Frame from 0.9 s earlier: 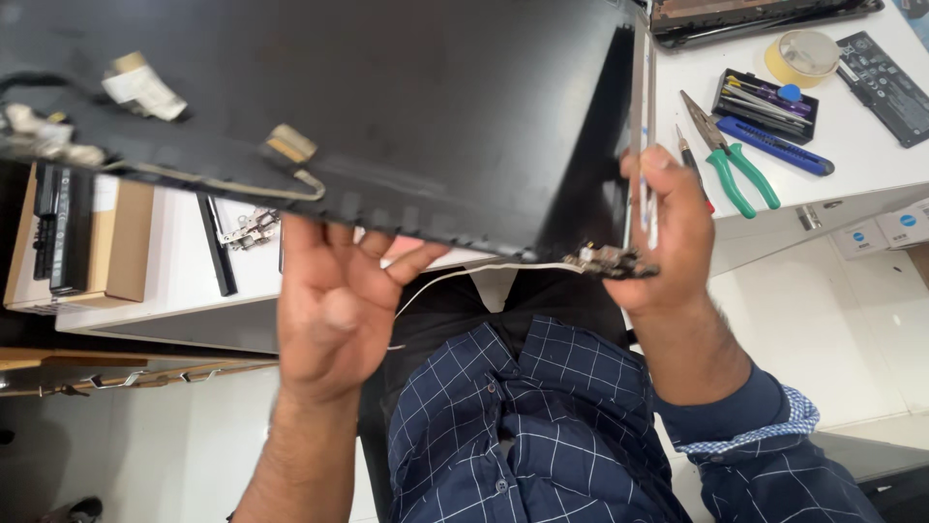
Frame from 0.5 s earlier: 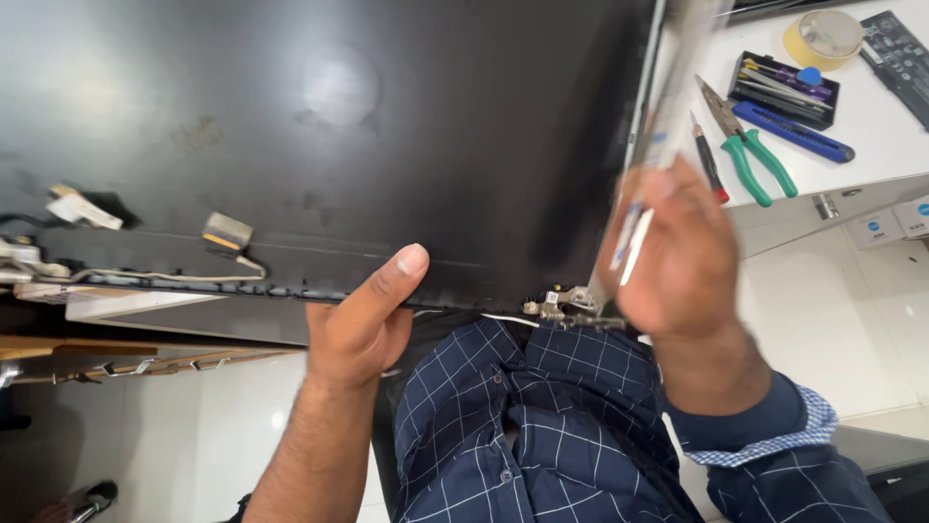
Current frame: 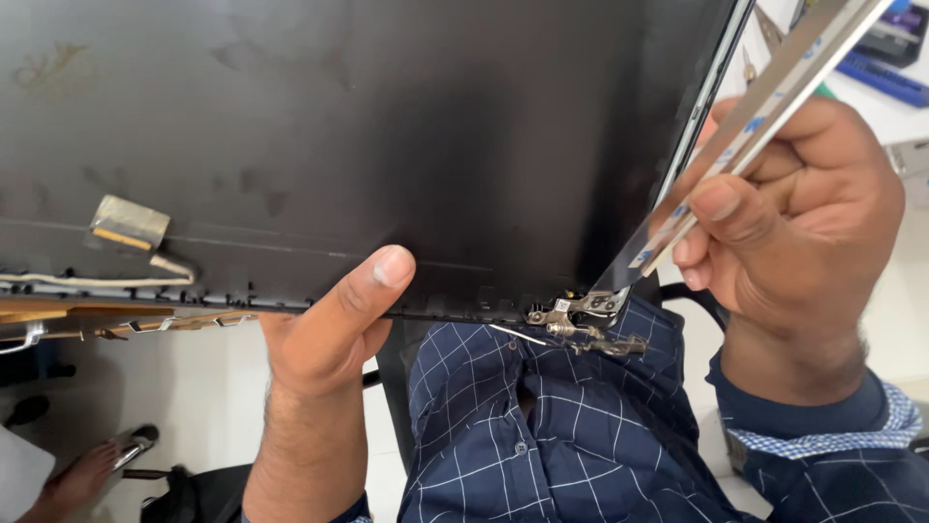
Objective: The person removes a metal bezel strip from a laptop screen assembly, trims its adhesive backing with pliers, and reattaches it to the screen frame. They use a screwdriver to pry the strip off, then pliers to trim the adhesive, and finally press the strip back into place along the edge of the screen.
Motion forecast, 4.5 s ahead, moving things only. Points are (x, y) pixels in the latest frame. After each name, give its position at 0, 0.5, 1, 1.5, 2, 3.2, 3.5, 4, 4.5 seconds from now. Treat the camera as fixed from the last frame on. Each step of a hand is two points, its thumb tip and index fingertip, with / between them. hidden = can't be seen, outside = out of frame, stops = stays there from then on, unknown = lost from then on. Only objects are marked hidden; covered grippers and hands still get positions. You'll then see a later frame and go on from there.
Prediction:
black laptop screen lid with hinges: (327, 123) (360, 140) (356, 139) (364, 130) (344, 124) (348, 146) (344, 146) (365, 107) (356, 119)
metal strip with 3M tape: (755, 123) (710, 140) (709, 130) (653, 105) (629, 87) (625, 98) (622, 95) (617, 89) (651, 95)
left hand: (390, 270)/(368, 189) (401, 274)/(369, 209) (413, 278)/(357, 202) (429, 272)/(393, 203) (420, 273)/(370, 198) (453, 281)/(420, 226) (451, 277)/(409, 216) (408, 249)/(378, 185) (431, 265)/(394, 206)
right hand: (718, 190)/(728, 134) (671, 182)/(707, 106) (665, 185)/(709, 107) (653, 174)/(721, 94) (615, 216)/(644, 144) (648, 205)/(641, 179) (652, 214)/(632, 178) (641, 245)/(639, 191) (616, 278)/(645, 197)

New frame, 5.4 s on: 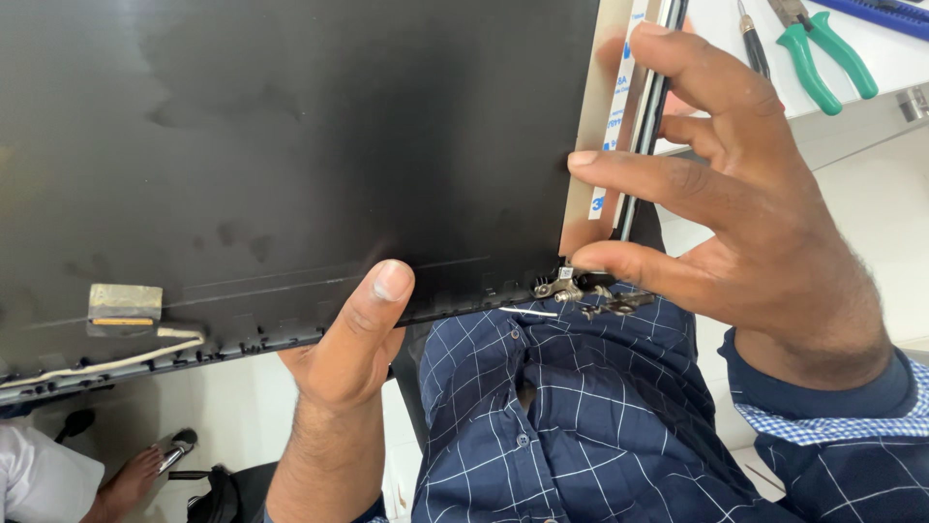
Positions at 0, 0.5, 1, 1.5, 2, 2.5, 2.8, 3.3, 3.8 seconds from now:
black laptop screen lid with hinges: (298, 131) (302, 118) (324, 107) (403, 90) (406, 93) (385, 79) (397, 87) (419, 84) (397, 85)
metal strip with 3M tape: (623, 62) (635, 61) (662, 80) (752, 138) (755, 143) (747, 107) (767, 128) (817, 137) (812, 130)
left hand: (394, 280)/(348, 214) (389, 277)/(343, 207) (401, 284)/(372, 218) (438, 309)/(422, 242) (444, 313)/(429, 252) (438, 305)/(414, 235) (433, 313)/(412, 241) (413, 325)/(387, 246) (400, 331)/(375, 263)
right hand: (583, 272)/(578, 188) (595, 235)/(593, 186) (674, 171)/(767, 17) (864, 37)/outside (856, 31)/outside (797, 72)/outside (774, 100)/outside (791, 134)/outside (776, 135)/outside

